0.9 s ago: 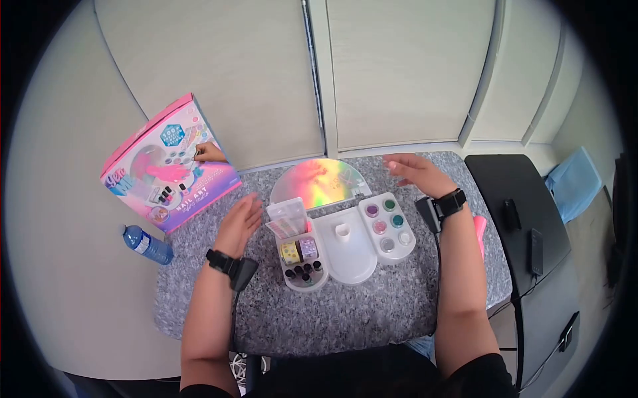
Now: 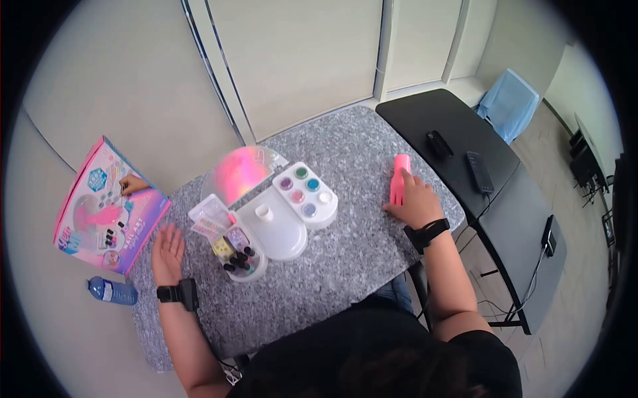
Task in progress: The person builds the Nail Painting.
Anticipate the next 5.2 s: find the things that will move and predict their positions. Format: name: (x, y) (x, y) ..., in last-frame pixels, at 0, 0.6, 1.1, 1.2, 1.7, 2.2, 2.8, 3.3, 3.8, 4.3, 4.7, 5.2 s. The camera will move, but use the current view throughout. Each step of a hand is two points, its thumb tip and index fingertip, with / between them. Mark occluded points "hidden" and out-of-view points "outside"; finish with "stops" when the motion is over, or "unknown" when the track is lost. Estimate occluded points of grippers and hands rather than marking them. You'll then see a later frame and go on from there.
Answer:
pink practice hand: (400, 181) (333, 235) (240, 243) (239, 241) (228, 244) (225, 247) (214, 249) stops
left hand: (155, 232)/(164, 223) (169, 224)/(177, 213) (181, 223)/(190, 215) (182, 223)/(191, 216) (187, 226)/(195, 218) (178, 225)/(186, 209) (179, 207)/(194, 206) (192, 204)/(200, 202) (203, 206)/(207, 196) stops
right hand: (385, 204)/(404, 167) (355, 195)/(326, 179) (263, 227)/(263, 197) (260, 229)/(264, 196) (267, 241)/(257, 208) (259, 243)/(253, 210) (314, 118)/(296, 140) (303, 133)/(296, 152) (295, 149)/(291, 154) (302, 152)/(300, 156) (304, 144)/(304, 155) (302, 152)/(301, 153)

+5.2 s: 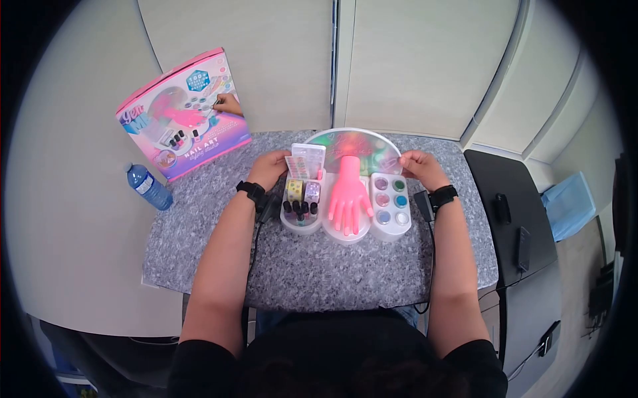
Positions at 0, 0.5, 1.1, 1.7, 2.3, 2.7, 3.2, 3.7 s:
semicircular holographic backdrop panel: (352, 150) (356, 135) stops
white nail station base with polishes and glitter pots: (347, 207) (350, 205) (348, 177) stops
left hand: (290, 160)/(295, 155) (275, 167)/(280, 181) (278, 156)/(286, 163) (267, 155)/(279, 171) (278, 160)/(280, 179) (272, 156)/(277, 178) (268, 155)/(280, 179) (266, 153)/(278, 177)
right hand: (398, 157)/(396, 158) (412, 167)/(410, 188) (414, 156)/(405, 158) (413, 160)/(404, 161) (409, 167)/(402, 163) (415, 164)/(410, 160) (409, 166)/(405, 161) (424, 159)/(420, 157)

